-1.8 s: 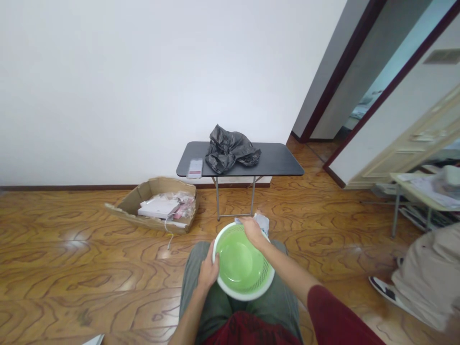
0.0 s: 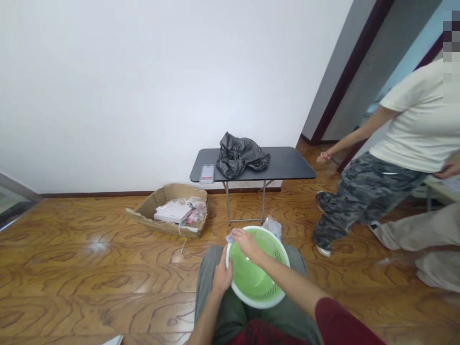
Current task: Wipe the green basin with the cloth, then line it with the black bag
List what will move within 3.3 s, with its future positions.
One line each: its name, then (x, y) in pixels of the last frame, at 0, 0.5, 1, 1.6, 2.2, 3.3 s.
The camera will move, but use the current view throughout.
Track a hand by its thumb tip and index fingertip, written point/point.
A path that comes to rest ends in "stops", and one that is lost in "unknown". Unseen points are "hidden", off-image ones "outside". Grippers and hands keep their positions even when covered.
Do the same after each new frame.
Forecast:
small grey cloth: (231, 237) (272, 233) (262, 228) (240, 230) (270, 230) (250, 246)
right hand: (237, 240)/(229, 238) (281, 244)/(270, 232) (272, 237)/(262, 227) (249, 236)/(238, 229) (279, 241)/(269, 230) (259, 250)/(250, 244)

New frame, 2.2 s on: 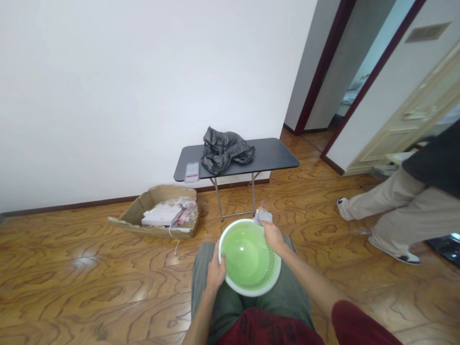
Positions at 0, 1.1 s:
small grey cloth: (259, 221) (241, 238)
right hand: (268, 230)/(258, 221) (250, 242)/(241, 237)

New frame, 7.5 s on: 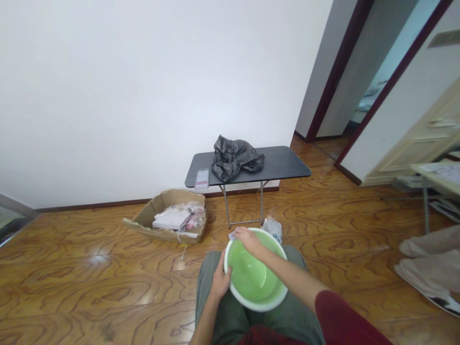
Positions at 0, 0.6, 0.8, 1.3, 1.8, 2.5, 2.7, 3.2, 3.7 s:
small grey cloth: (233, 236) (266, 231) (259, 231) (240, 232) (276, 240) (230, 237) (251, 228) (276, 247) (269, 294)
right hand: (243, 236)/(234, 234) (271, 238)/(263, 231) unknown

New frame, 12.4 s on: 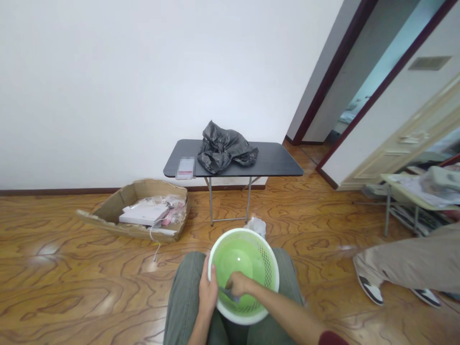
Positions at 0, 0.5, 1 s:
small grey cloth: (231, 294) (255, 232) (217, 237)
right hand: (232, 293)/(226, 295) (264, 239)/(255, 233) (223, 242)/(216, 237)

